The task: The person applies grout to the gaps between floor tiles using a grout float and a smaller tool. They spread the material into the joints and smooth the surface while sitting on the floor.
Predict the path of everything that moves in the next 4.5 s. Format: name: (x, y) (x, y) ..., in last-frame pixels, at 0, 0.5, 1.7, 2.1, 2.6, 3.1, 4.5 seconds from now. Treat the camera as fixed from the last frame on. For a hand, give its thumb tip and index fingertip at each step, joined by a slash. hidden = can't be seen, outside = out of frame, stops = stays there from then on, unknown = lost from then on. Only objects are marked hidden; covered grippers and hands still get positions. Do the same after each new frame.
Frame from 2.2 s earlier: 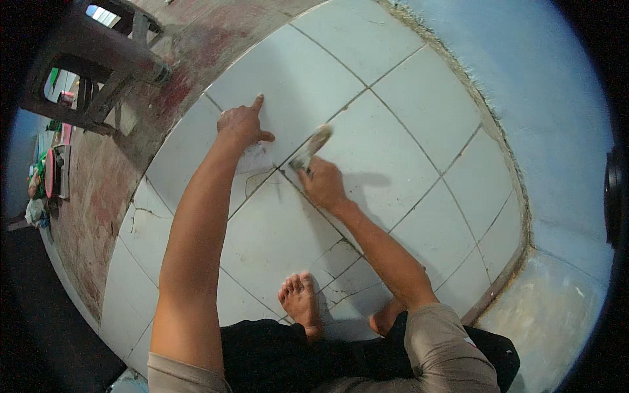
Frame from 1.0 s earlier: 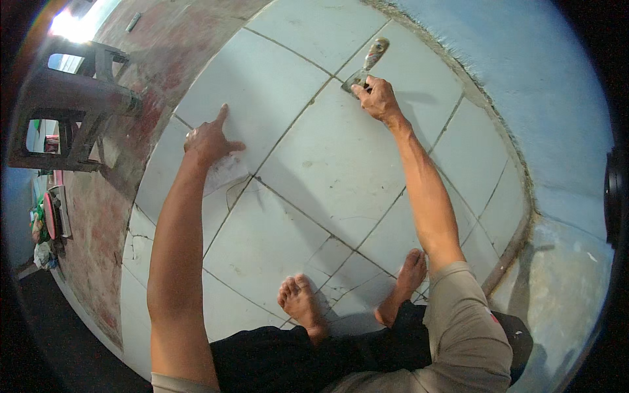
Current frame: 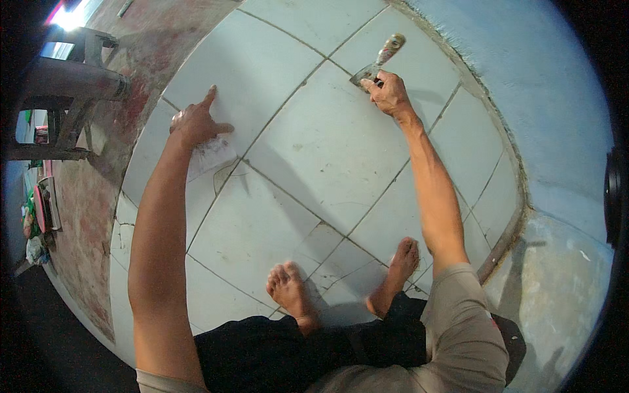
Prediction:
metal putty knife with worn handle: (377, 64) (383, 66) (340, 70) (342, 70) (316, 85) (318, 77) (318, 101)
small white plastic grout packet: (212, 154) (213, 154) (215, 155) (220, 157) (221, 165) (224, 165) (228, 164)
left hand: (229, 133)/(213, 90) (228, 133)/(212, 89) (229, 132)/(208, 91) (233, 136)/(215, 95) (243, 144)/(225, 96) stops
right hand: (361, 83)/(371, 92) (359, 81)/(365, 87) (331, 87)/(343, 94) (326, 92)/(338, 99) (314, 100)/(323, 104) (312, 95)/(321, 102) (304, 126)/(317, 132)

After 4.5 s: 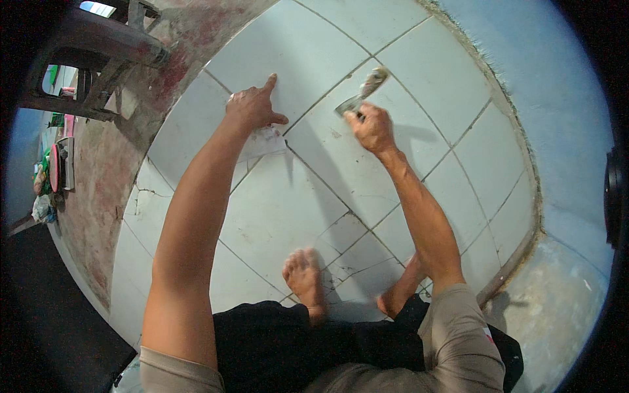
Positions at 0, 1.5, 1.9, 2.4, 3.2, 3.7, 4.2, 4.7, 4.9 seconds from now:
metal putty knife with worn handle: (361, 95) (345, 119) (357, 112) (343, 130) (361, 106) (335, 109) (422, 78) (440, 84) (437, 84)
right hand: (345, 117)/(356, 125) (340, 127)/(351, 136) (339, 132)/(348, 138) (332, 145)/(338, 149) (337, 124)/(344, 132) (327, 126)/(341, 133) (396, 93)/(400, 100) (412, 97)/(416, 104) (415, 97)/(419, 105)

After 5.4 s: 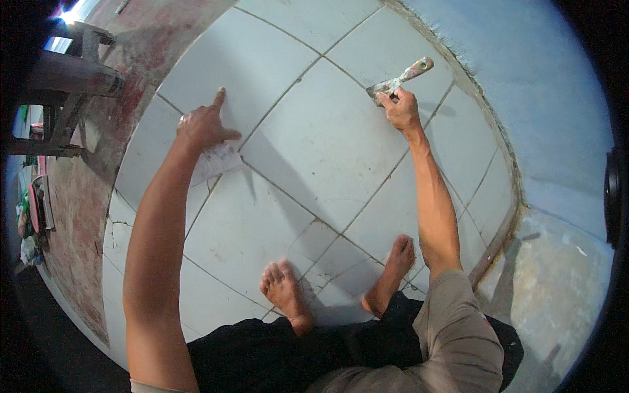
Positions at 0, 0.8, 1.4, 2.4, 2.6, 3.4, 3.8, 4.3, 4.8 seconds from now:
metal putty knife with worn handle: (398, 81) (357, 91) (363, 81) (340, 89) (318, 102) (351, 92) (358, 103) (359, 114) (354, 112)
right hand: (374, 96)/(378, 101) (349, 103)/(354, 108) (333, 107)/(346, 116) (314, 117)/(321, 122) (304, 129)/(318, 134) (333, 117)/(345, 125) (346, 122)/(352, 126) (341, 129)/(347, 139) (327, 138)/(337, 144)

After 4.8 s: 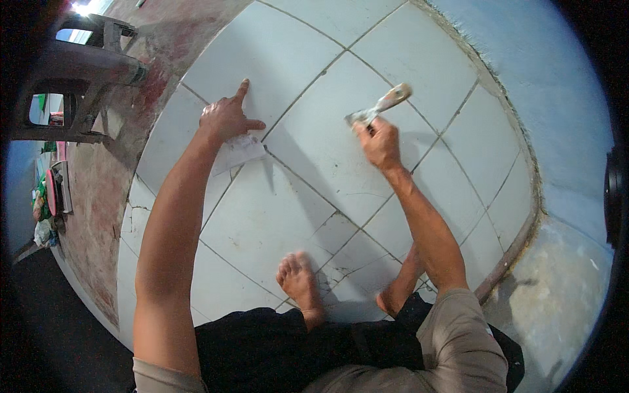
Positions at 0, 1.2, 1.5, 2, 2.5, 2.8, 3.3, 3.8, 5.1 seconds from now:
metal putty knife with worn handle: (376, 108) (318, 146) (347, 121) (467, 94) (449, 138) (439, 129) (424, 137) (423, 144) (433, 107)
small white plastic grout packet: (241, 150) (221, 166) (224, 162) (226, 153) (218, 163) stops
left hand: (260, 131)/(242, 83) (233, 149)/(209, 104) (235, 148)/(210, 104) (246, 137)/(205, 103) (241, 141)/(200, 107) stops
right hand: (350, 133)/(359, 139) (312, 162)/(317, 157) (340, 147)/(343, 143) (452, 112)/(456, 120) (432, 137)/(430, 140) (426, 134)/(425, 136) (419, 140)/(422, 144) (417, 145)/(418, 148) (411, 118)/(414, 123)

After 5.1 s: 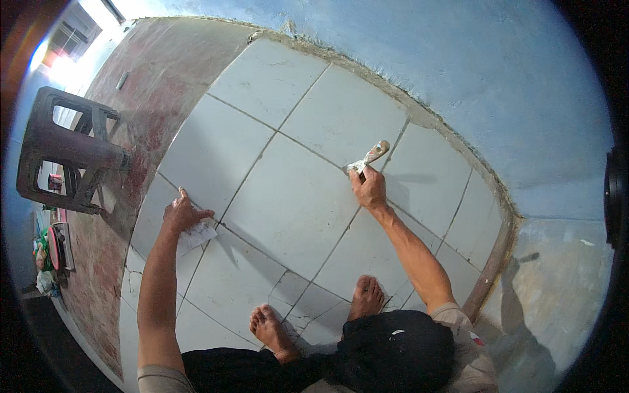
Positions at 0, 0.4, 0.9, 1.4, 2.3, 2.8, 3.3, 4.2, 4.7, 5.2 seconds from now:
metal putty knife with worn handle: (367, 160) (353, 155) (347, 146) (335, 150) (327, 133) (315, 147) (316, 150) (342, 152) (329, 148) (304, 172)
right hand: (347, 176)/(353, 180) (337, 170)/(343, 174) (332, 161)/(338, 167) (324, 164)/(333, 167) (315, 150)/(320, 151) (308, 163)/(318, 165) (313, 164)/(322, 163) (326, 176)/(338, 178) (317, 170)/(325, 173) (309, 178)/(321, 180)

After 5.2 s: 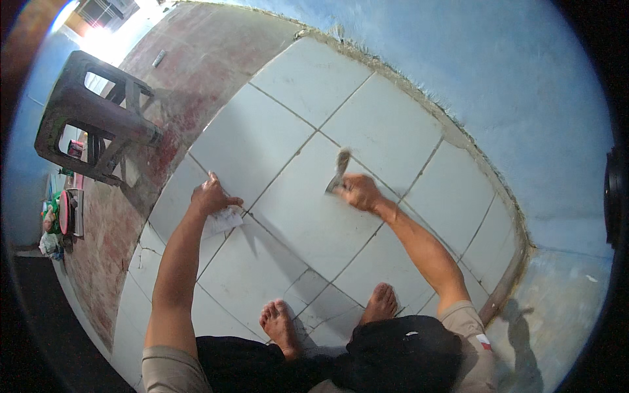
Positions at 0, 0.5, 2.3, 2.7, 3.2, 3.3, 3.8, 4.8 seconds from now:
metal putty knife with worn handle: (338, 174) (357, 183) (401, 215) (384, 231) (402, 206) (394, 215) (384, 221) (365, 211)
right hand: (342, 181)/(353, 184) (350, 194)/(360, 195) (375, 230)/(380, 235) (375, 231)/(379, 235) (380, 217)/(384, 225) (375, 221)/(379, 229) (370, 223)/(375, 226) (355, 212)/(360, 217)

